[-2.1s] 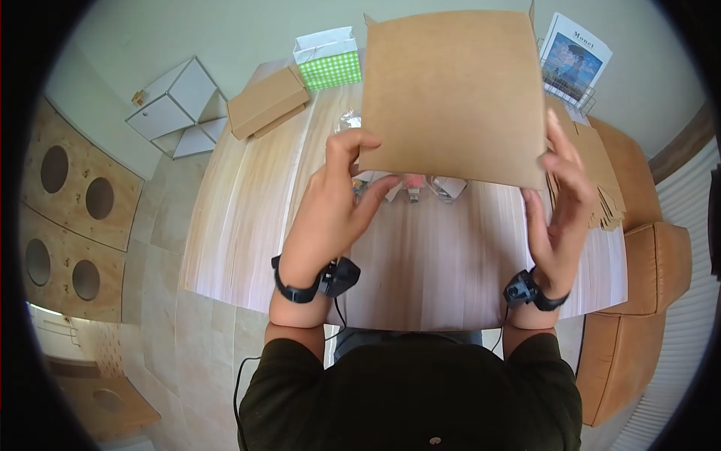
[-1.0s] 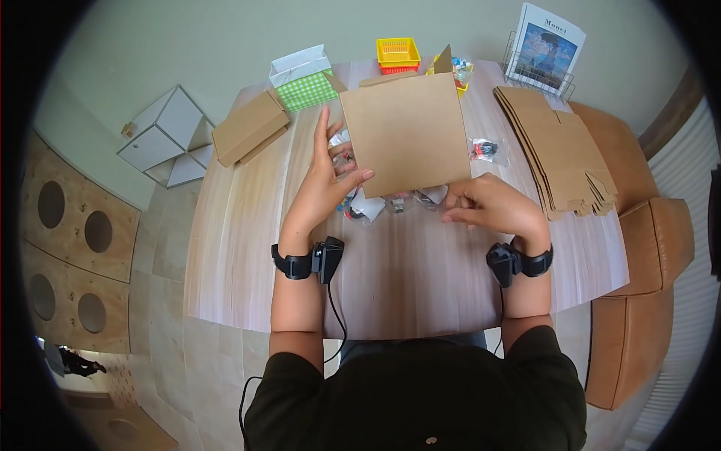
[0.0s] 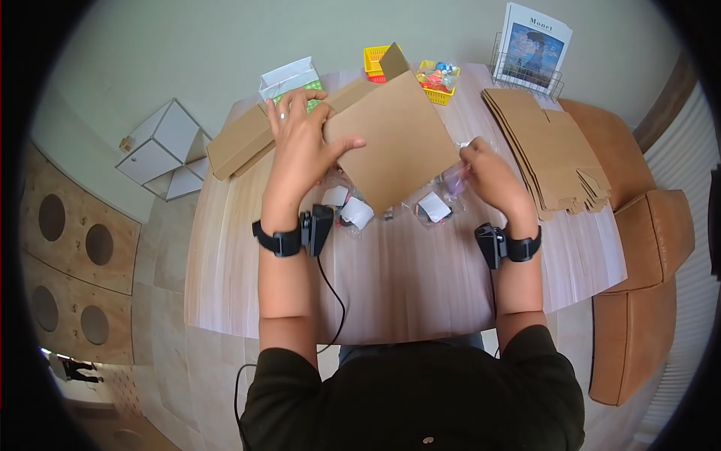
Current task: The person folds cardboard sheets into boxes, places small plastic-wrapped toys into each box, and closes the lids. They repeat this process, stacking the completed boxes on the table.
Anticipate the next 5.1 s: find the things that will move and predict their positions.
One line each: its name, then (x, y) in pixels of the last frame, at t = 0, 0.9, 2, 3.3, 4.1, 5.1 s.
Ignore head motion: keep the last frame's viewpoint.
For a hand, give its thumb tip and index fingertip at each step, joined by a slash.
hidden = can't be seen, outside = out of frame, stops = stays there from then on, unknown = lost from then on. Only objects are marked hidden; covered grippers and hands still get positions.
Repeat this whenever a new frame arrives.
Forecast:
brown cardboard box: (392, 138) (356, 149) (320, 148) (376, 173) (370, 184) (341, 191)
purple toy in plastic bag: (453, 180) (396, 154) (396, 154) (396, 154) hidden hidden
dark bagged toy with white label: (434, 207) (434, 207) (401, 134) hidden hidden hidden
left hand: (357, 143)/(328, 118) (366, 175)/(356, 172) (320, 160)/(308, 139) (354, 182)/(369, 161) (350, 175)/(353, 132) (348, 218)/(372, 184)
right hand: (466, 169)/(464, 163) (466, 134)/(471, 119) (433, 161)/(427, 160) (421, 157)/(446, 101) (440, 170)/(427, 136) (422, 224)/(398, 178)

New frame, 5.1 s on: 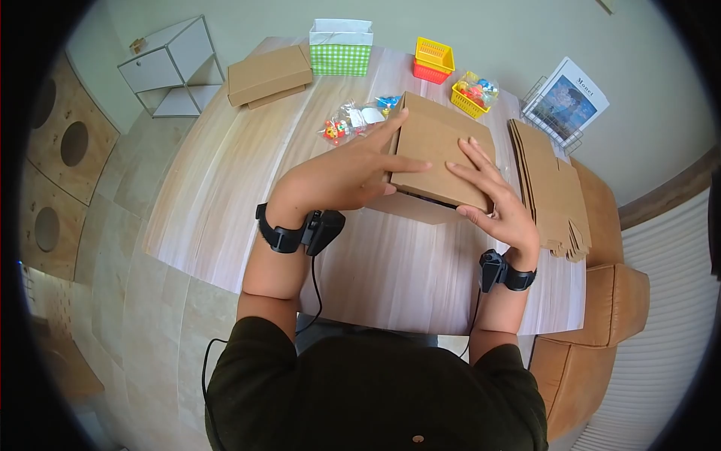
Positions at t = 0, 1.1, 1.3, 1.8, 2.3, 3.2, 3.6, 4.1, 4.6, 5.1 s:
brown cardboard box: (442, 158) (383, 112) (285, 112) (232, 118) (223, 87) (235, 90) stops
brown cardboard box: hidden hidden hidden hidden hidden (551, 194) (551, 194) (551, 195) (559, 185) (533, 129)
left hand: (386, 188)/(431, 163) (348, 155)/(341, 86) (267, 130)/(251, 89) (196, 92)/(184, 76) (159, 100)/(155, 91) (252, 85)/(243, 67) (335, 121)/(325, 90) (402, 171)/(400, 131) (383, 169)/(385, 126) (438, 175)/(444, 108)
right hand: (456, 218)/(451, 168) (382, 182)/(408, 107) (305, 158)/(313, 91) (244, 144)/(240, 108) (228, 102)/(227, 73) (387, 142)/(397, 110) (545, 216)/(566, 218) (545, 228)/(573, 231) (559, 212)/(570, 206) (557, 194)/(563, 157)

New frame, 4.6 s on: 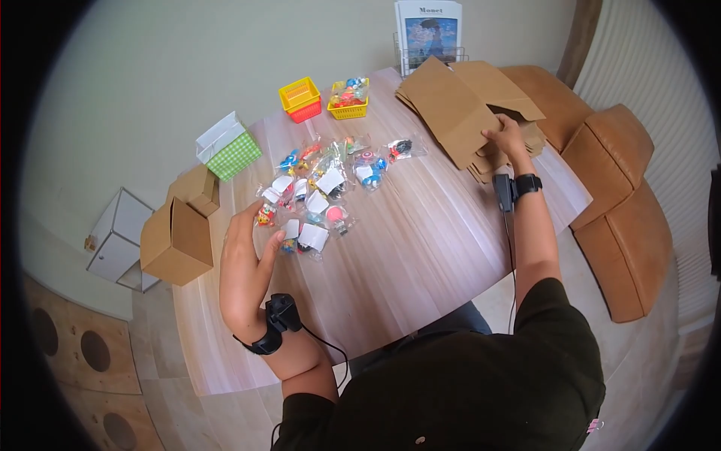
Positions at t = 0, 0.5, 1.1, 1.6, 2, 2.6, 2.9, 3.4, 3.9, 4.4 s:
brown cardboard box: (467, 107) (366, 103) (344, 194) (357, 189) (359, 193) (369, 203) (364, 213) (363, 213) (358, 200) (336, 141)
left hand: (279, 233)/(259, 203) (304, 211)/(265, 169) (292, 203)/(255, 156) (310, 209)/(276, 153) (336, 213)/(322, 169) (333, 215)/(327, 191) (336, 219)/(316, 171) (332, 210)/(307, 171) (326, 212)/(273, 180) (252, 191)/(272, 198)
right hand: (482, 130)/(488, 116) (414, 136)/(379, 110) (348, 206)/(337, 172) (372, 195)/(367, 138) (371, 176)/(362, 117) (380, 168)/(374, 145) (367, 204)/(348, 147) (363, 183)/(357, 139) (387, 175)/(389, 150) (407, 116)/(397, 113)

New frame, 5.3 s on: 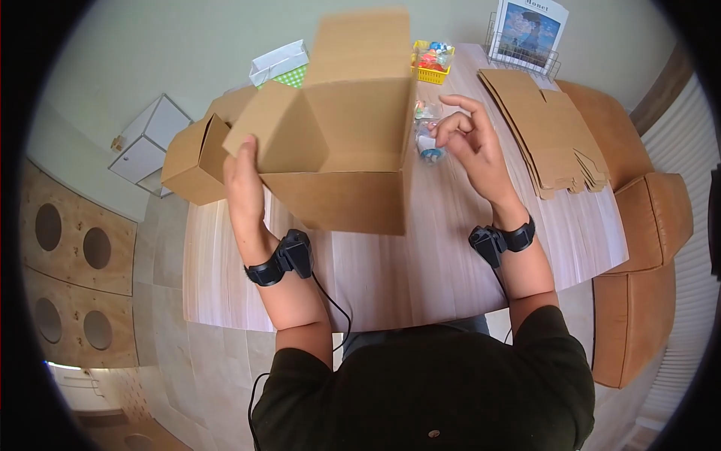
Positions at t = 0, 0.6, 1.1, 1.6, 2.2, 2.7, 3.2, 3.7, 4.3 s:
brown cardboard box: (338, 147) (228, 126) (217, 138) (240, 143) (287, 142) (284, 147) (309, 147) (313, 151) (311, 154)
red and yellow toy in plastic bag: (307, 156) (307, 156) (305, 159) (362, 155) (345, 129) (335, 165) stops
blue toy in plastic bag: hidden (430, 134) (430, 134) (430, 134) (430, 134) (430, 134) (397, 117) (331, 154) hidden
blue and black bagged toy with white label: (350, 188) (346, 185) (408, 184) stops
left hand: (244, 133)/(259, 133) (165, 176)/(189, 170) (161, 183)/(182, 177) (193, 150)/(210, 165) (251, 142)/(247, 166) (249, 167)/(242, 155) (293, 169)/(269, 127) (296, 158)/(281, 140) (298, 152)/(272, 111)
right hand: (436, 142)/(441, 98) (333, 200)/(321, 167) (312, 170)/(304, 145) (376, 159)/(361, 143) (369, 129)/(362, 97) (414, 156)/(399, 149) (423, 103)/(417, 97) (370, 132)/(366, 109) (347, 170)/(349, 136)

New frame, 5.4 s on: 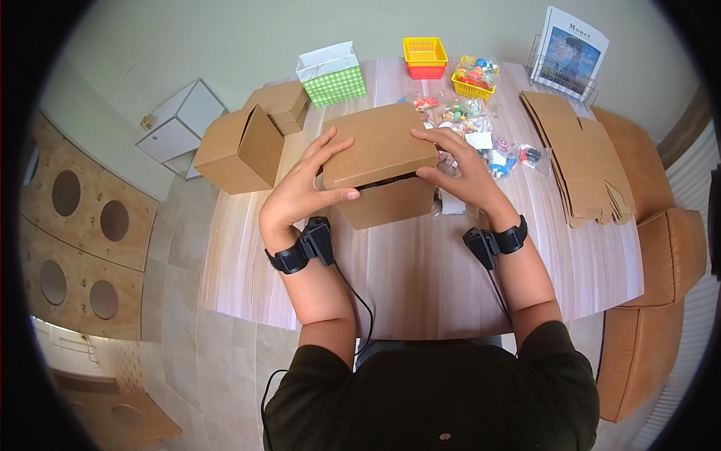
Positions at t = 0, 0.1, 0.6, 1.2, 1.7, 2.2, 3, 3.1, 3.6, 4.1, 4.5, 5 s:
brown cardboard box: (381, 163) (380, 165) (379, 163) (313, 150) (296, 131) stops
brown cardboard box: (579, 157) (579, 157) (579, 157) (579, 157) (579, 157) (579, 157) (580, 158) (581, 158) (580, 154) (582, 97) (484, 139) (489, 132)
left hand: (357, 202)/(351, 141) (357, 197)/(352, 144) (355, 190)/(347, 170) (220, 154)/(218, 150) (230, 151)/(225, 146) (285, 148)/(271, 133) (340, 160)/(320, 137) (339, 161)/(322, 138) (346, 169)/(332, 141) (360, 171)/(348, 135) (403, 168)/(379, 122) (381, 175)/(374, 169)
right hand: (423, 174)/(415, 134) (420, 172)/(413, 134) (429, 192)/(406, 163) (321, 169)/(307, 145) (304, 151)/(289, 123) (469, 148)/(481, 123) (578, 195)/(603, 193) (580, 194)/(606, 192) (578, 194)/(606, 184) (607, 144)/(618, 131) (496, 182)/(486, 167) (490, 196)/(483, 190)

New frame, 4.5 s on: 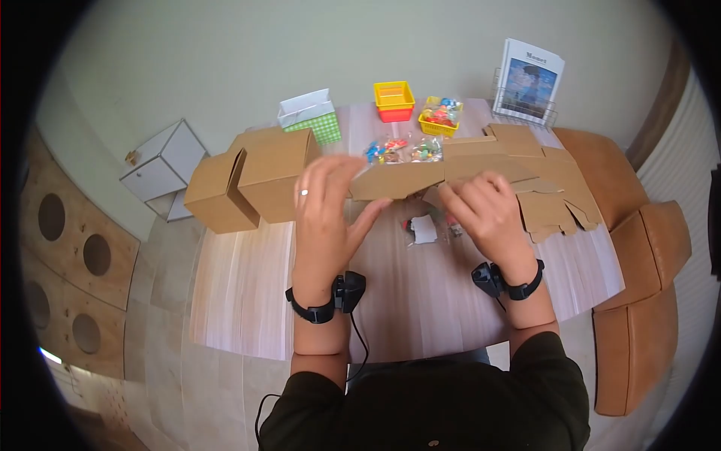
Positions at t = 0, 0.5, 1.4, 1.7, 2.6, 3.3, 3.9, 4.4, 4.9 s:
brown cardboard box: (445, 169) (447, 163) (453, 212) (450, 217) (432, 191) (422, 204) (425, 199) (428, 207) (426, 216)
left hand: (377, 198)/(357, 161) (359, 205)/(353, 200) (378, 286)/(380, 286) (396, 298)/(377, 298) (378, 223)/(357, 173) (423, 230)/(408, 188) (380, 177)/(365, 166) (379, 200)/(381, 160) (386, 211)/(375, 157)
right hand: (456, 203)/(445, 190) (450, 213)/(443, 208) (541, 184)/(565, 168) (551, 164)/(575, 136) (485, 134)/(476, 110) (477, 177)/(445, 163) (479, 179)/(475, 192) (499, 159)/(475, 172) (501, 159)/(481, 149)

